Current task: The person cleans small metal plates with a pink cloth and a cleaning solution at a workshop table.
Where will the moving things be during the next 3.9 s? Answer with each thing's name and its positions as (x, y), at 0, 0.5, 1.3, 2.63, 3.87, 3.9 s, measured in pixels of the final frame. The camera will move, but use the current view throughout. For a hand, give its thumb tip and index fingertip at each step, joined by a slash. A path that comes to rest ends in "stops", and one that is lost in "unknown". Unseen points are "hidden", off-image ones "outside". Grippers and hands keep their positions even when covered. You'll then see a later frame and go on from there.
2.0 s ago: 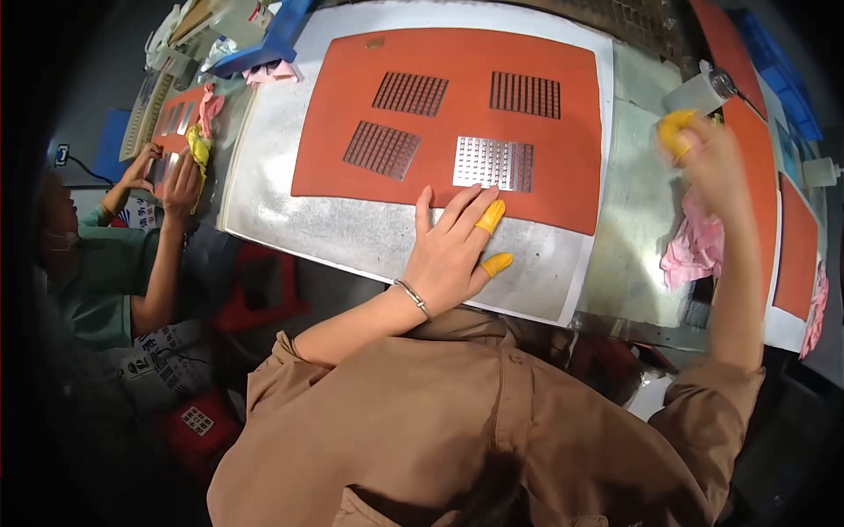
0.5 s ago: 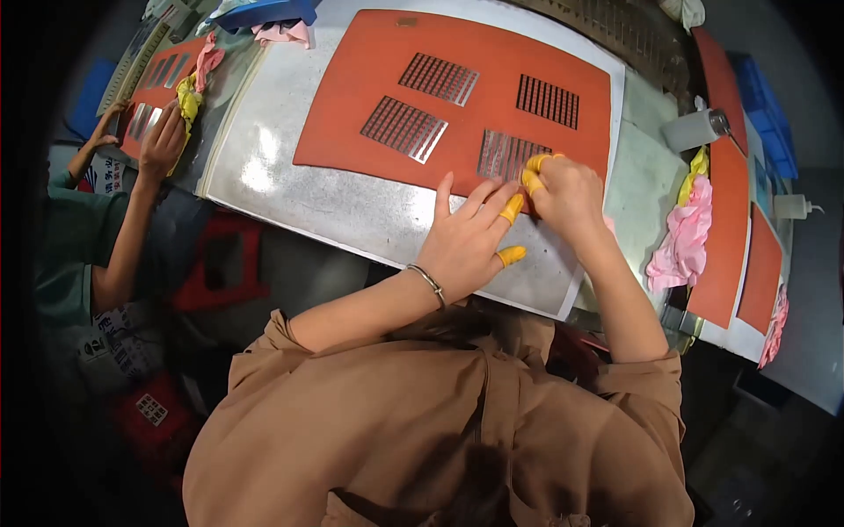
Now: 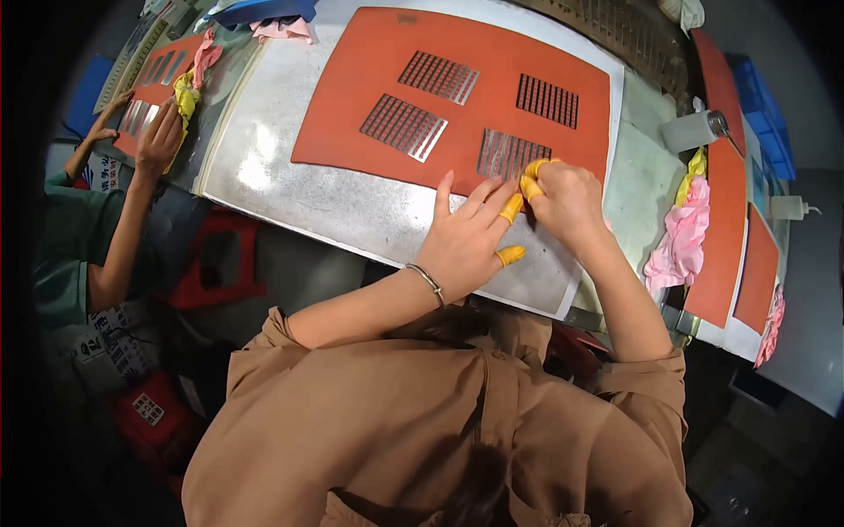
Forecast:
left hand: (517, 251)/(515, 202) (516, 249)/(513, 204) (514, 249)/(512, 201) (505, 248)/(506, 200) (498, 252)/(497, 206) (497, 253)/(496, 207)
right hand: (533, 183)/(535, 182) (548, 190)/(551, 185) (530, 185)/(535, 187) (532, 163)/(537, 163) (531, 174)/(534, 174) (531, 184)/(534, 184)

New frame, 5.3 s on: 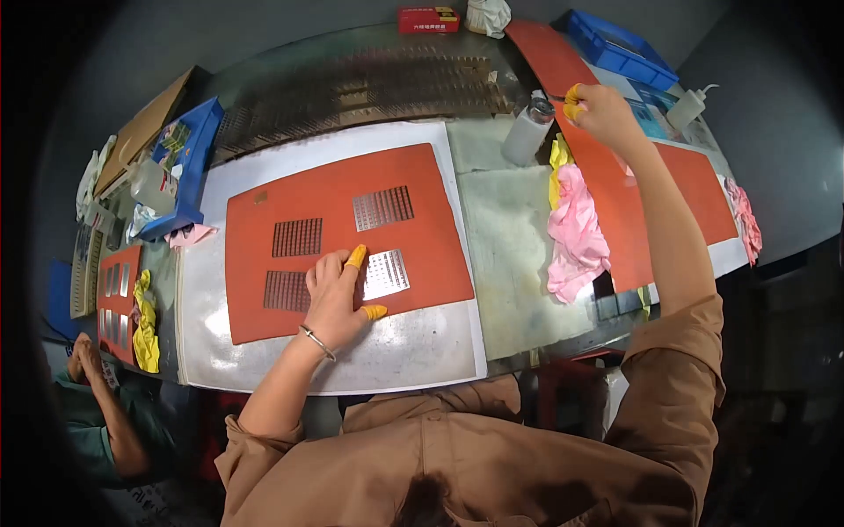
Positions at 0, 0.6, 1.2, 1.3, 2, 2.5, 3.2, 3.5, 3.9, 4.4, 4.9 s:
small pink wiping cloth: (625, 165) (553, 189) hidden hidden hidden (479, 287) (547, 257) (571, 246) (608, 228) (591, 133) (444, 256)
left hand: (378, 312)/(358, 250) (379, 309)/(353, 245) (409, 343)/(392, 306) (412, 346)/(393, 309) (416, 344)/(394, 307) (414, 345)/(393, 306) (412, 343)/(392, 310) (409, 343)/(394, 306) (388, 306)/(372, 244) (377, 309)/(355, 244) (414, 348)/(391, 306)
right hand: (571, 108)/(573, 102) (523, 157)/(524, 151) (408, 265)/(414, 259) (406, 264)/(411, 261) (404, 271)/(410, 267) (408, 290)/(413, 287) (410, 287)/(414, 285) (425, 289)/(431, 285) (578, 172)/(576, 169) (547, 100)/(544, 93) (421, 265)/(425, 257)

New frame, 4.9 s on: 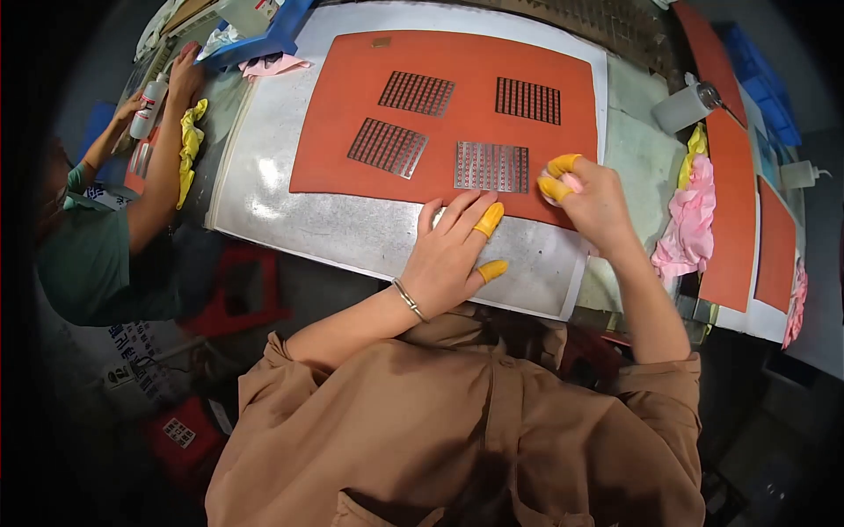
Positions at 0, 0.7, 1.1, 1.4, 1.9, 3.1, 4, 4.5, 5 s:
small pink wiping cloth: (570, 183) (600, 198) (610, 214) (609, 202) (592, 163) hidden (591, 183) hidden hidden
right hand: (543, 181)/(548, 175) (517, 152)/(526, 155) (517, 157)/(523, 155) (515, 159)/(519, 156) (512, 148)/(515, 145) (512, 142)/(515, 139) (512, 164)/(516, 164) (515, 145)/(518, 145) (511, 144)/(515, 142)

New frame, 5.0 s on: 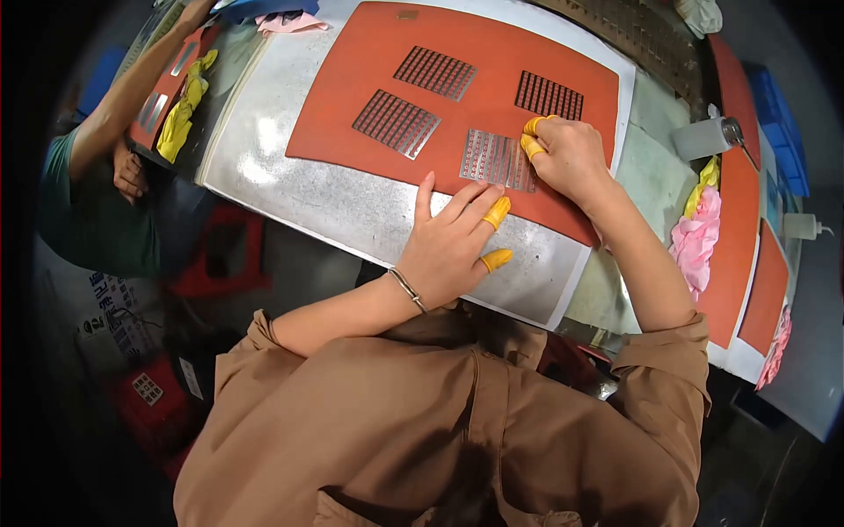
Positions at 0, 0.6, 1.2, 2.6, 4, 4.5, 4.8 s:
small pink wiping cloth: hidden hidden (738, 246) hidden hidden (617, 256) hidden
left hand: (501, 252)/(499, 207) (503, 257)/(500, 210) (486, 196)/(497, 121) (503, 265)/(504, 216) stops
right hand: (529, 142)/(533, 140) (528, 156)/(533, 156) (753, 185)/(750, 180) (536, 171)/(540, 170) (536, 156)/(541, 157) (532, 189)/(537, 188) (533, 190)/(541, 194)

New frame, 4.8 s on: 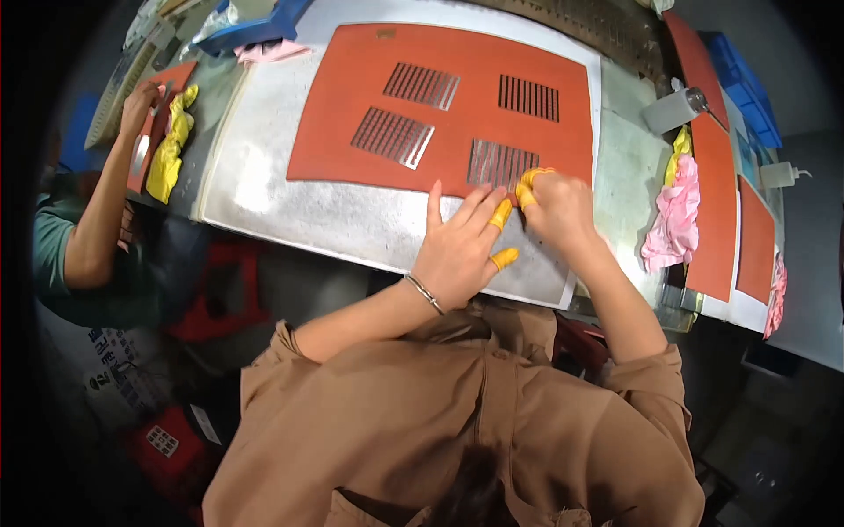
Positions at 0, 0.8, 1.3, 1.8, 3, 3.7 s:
small pink wiping cloth: hidden hidden hidden (588, 267) hidden (630, 242)
right hand: (524, 181)/(532, 184) (524, 182)/(530, 182) (523, 169)/(528, 167) (539, 187)/(542, 186) (528, 173)/(529, 172) (618, 195)/(616, 190)

